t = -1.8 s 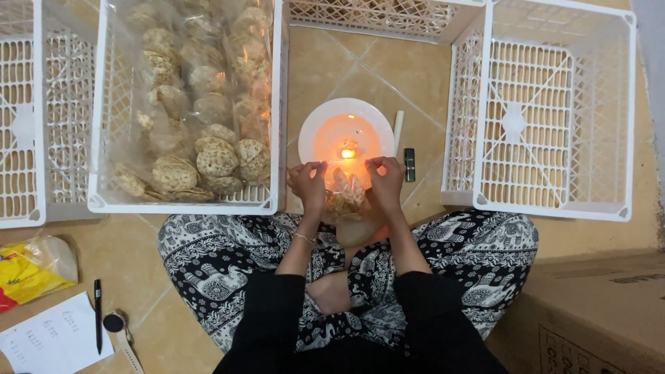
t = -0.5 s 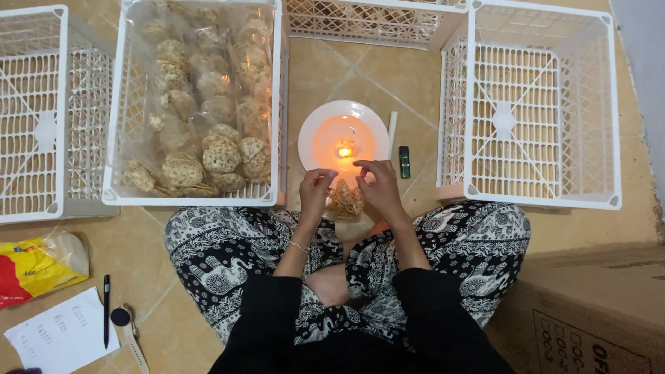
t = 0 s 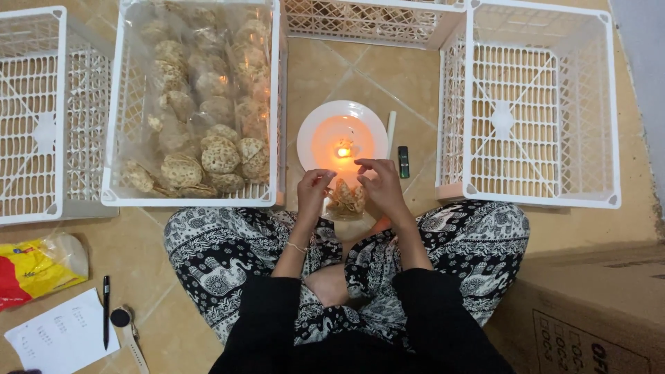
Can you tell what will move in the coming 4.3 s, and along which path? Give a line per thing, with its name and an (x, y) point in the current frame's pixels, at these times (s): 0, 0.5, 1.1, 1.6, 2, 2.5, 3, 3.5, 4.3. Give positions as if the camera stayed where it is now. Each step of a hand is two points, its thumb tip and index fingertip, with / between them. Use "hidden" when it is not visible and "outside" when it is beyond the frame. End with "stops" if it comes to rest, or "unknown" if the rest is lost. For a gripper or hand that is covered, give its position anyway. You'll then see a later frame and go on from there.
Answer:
right hand: (358, 176)/(355, 161) (377, 165)/(370, 159) (366, 166)/(361, 164) (347, 179)/(350, 166) (348, 180)/(348, 167) (350, 176)/(350, 173) (366, 165)/(364, 166) (366, 165)/(363, 168) (368, 162)/(371, 167)

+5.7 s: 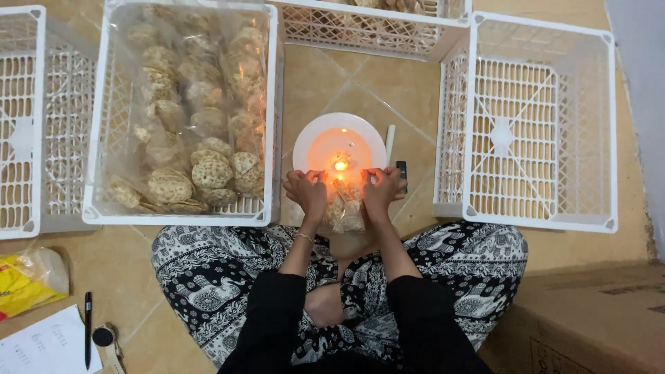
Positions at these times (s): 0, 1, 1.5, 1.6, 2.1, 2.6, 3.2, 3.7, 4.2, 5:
left hand: (323, 172)/(322, 180) (323, 172)/(321, 179) (324, 171)/(323, 179) (325, 171)/(324, 178) (328, 171)/(325, 177) (328, 171)/(328, 179) (332, 173)/(332, 182) (331, 178)/(329, 187) (331, 177)/(331, 186) (333, 185)/(332, 187)
right hand: (363, 171)/(367, 179) (363, 170)/(367, 178) (366, 169)/(369, 179) (367, 170)/(370, 180) (369, 171)/(372, 179) (372, 171)/(374, 180) (375, 172)/(379, 179) (374, 177)/(375, 171) (353, 183)/(353, 167) (343, 190)/(341, 172)

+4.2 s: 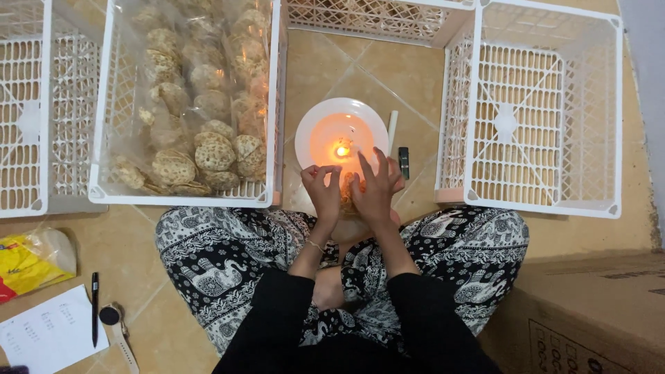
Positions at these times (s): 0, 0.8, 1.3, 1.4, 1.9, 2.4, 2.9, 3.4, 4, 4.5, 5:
left hand: (337, 164)/(337, 174) (339, 173)/(338, 175) (341, 176)/(339, 177) (341, 177)/(339, 178) (344, 177)/(343, 174) (339, 169)/(341, 170) (332, 169)/(334, 170) (336, 161)/(336, 165) stops
right hand: (359, 171)/(359, 154) (349, 177)/(347, 159) (346, 177)/(345, 171) (345, 178)/(345, 174) (348, 174)/(350, 176) (363, 164)/(362, 157) (369, 167)/(366, 172) (376, 162)/(378, 171) stops

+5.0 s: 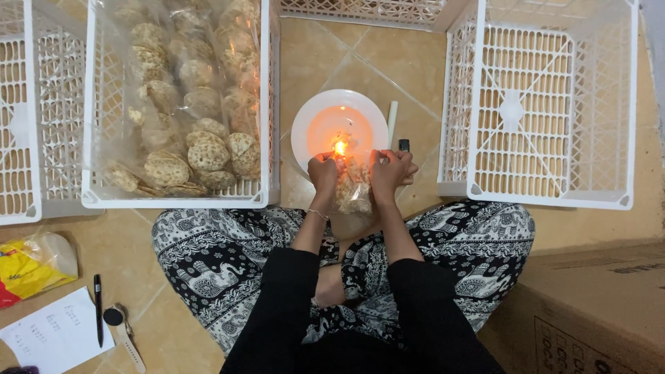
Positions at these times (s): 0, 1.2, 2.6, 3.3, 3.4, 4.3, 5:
small clear bag of round crackers: (353, 186) (356, 188) (353, 186) (353, 188) (353, 188) (350, 197) (349, 201)
left hand: (334, 158)/(337, 154) (341, 158)/(342, 156) (332, 161)/(336, 154) (333, 156)/(334, 158) (336, 158)/(337, 161) (347, 171)/(348, 171) (350, 181)/(350, 178)
right hand: (377, 152)/(379, 164) (382, 157)/(385, 165) (378, 152)/(380, 162) (373, 155)/(376, 163) (376, 158)/(376, 161) (352, 179)/(363, 154) (354, 181)/(357, 163)

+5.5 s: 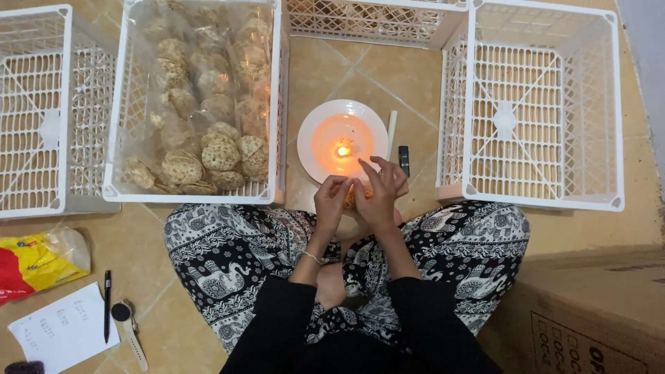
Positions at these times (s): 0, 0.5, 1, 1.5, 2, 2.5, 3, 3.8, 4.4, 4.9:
small clear bag of round crackers: (351, 197) (350, 199) (349, 199) (349, 199) (348, 199) (358, 198) (348, 199) (395, 189) (515, 158) (476, 162)
left hand: (352, 179)/(351, 178) (352, 179)/(351, 179) (351, 179)/(351, 179) (351, 179)/(351, 178) (351, 179)/(351, 178) (349, 179)/(349, 178) (351, 180)/(352, 178) (381, 168)/(389, 170) (459, 188)/(450, 160) (493, 195)/(488, 162)
right hand: (355, 177)/(358, 164) (353, 179)/(351, 173) (355, 179)/(351, 164) (355, 181)/(351, 162) (356, 179)/(352, 161) (380, 173)/(378, 170) (352, 178)/(349, 172) (390, 202)/(410, 158) (509, 163)/(535, 154) (480, 164)/(487, 179)

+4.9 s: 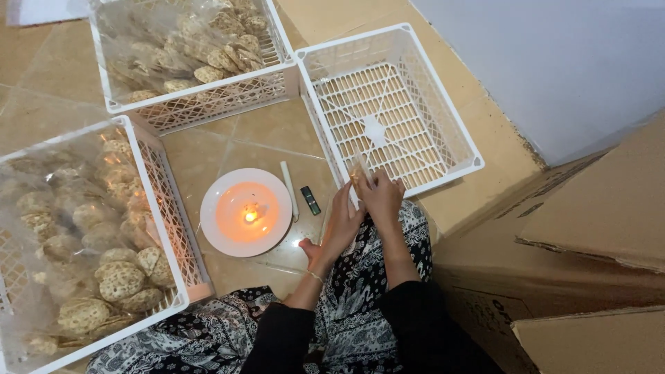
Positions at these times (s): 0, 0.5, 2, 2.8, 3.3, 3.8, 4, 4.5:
small clear bag of round crackers: (361, 173) (364, 179) (348, 191) stops
small clear bag of round crackers: (141, 297) (141, 297) (141, 297) (141, 297) (132, 287) (144, 280) (136, 286) (116, 284)
left hand: (365, 204)/(352, 178) (362, 209)/(343, 178) (198, 250)/(213, 248) (74, 345)/(61, 341) (60, 358)/(48, 361) (73, 352)/(60, 356) (79, 350)/(61, 356) (88, 335)/(65, 342)
right hand: (357, 178)/(369, 186) (355, 185)/(370, 170) (279, 208)/(276, 213) (140, 273)/(130, 261) (77, 327)/(65, 324) (82, 321)/(82, 299) (87, 319)/(75, 308) (108, 302)/(92, 293)

